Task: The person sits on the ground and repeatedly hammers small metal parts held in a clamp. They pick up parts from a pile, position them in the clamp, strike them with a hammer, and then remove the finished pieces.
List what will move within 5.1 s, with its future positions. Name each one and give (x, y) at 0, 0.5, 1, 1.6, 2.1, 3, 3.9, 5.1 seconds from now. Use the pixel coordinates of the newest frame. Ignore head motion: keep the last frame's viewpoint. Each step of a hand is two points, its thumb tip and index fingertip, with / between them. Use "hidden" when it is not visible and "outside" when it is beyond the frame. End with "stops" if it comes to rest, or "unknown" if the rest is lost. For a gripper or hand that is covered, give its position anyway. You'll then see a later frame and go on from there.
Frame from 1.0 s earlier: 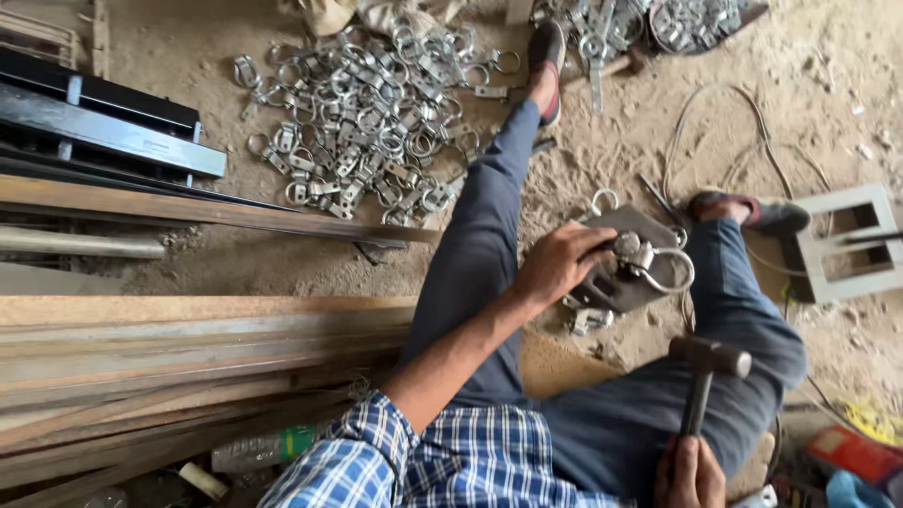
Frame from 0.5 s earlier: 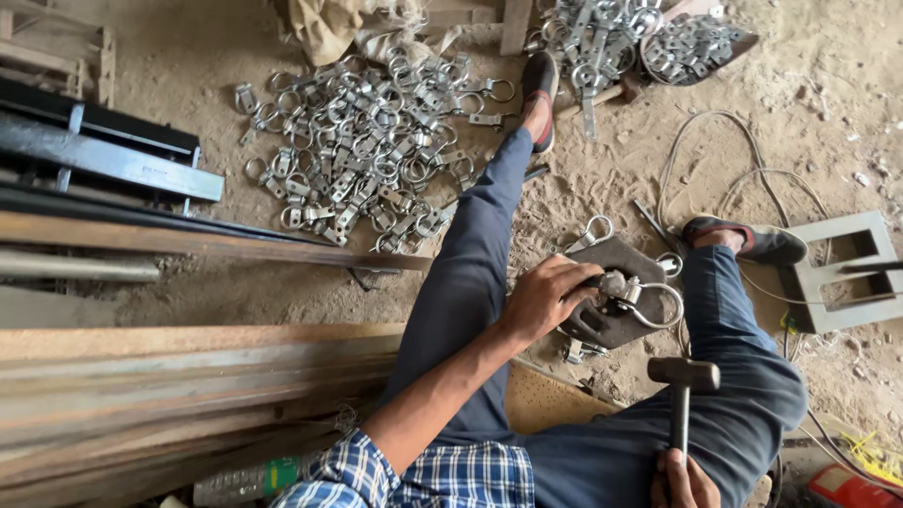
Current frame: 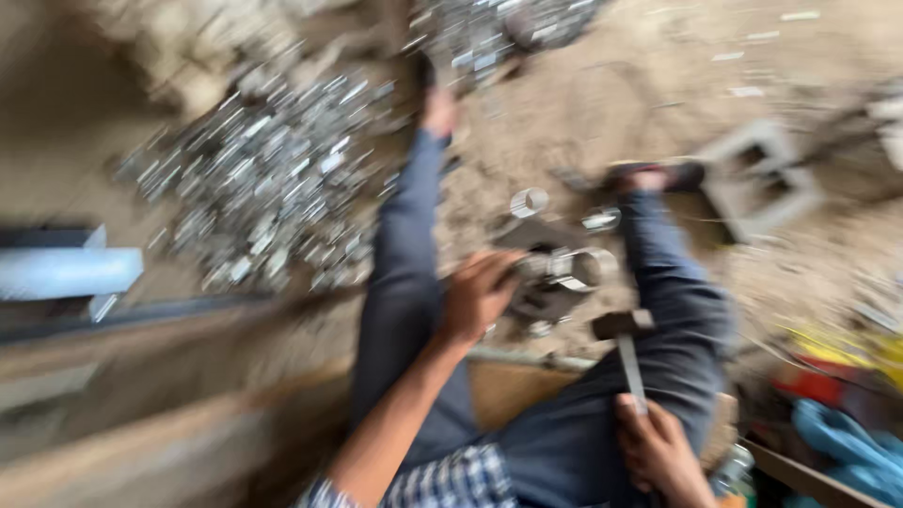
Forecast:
steel punch with mushroomed head: (532, 268) (529, 268) (526, 265) (530, 266) (530, 266) (530, 266) (526, 268) (484, 244)
left hand: (518, 274)/(521, 253) (516, 277)/(516, 256) (518, 276)/(516, 251) (520, 278)/(518, 252) (520, 277)/(519, 253) (518, 277)/(518, 253) (515, 277)/(515, 254) (503, 249)/(500, 234)

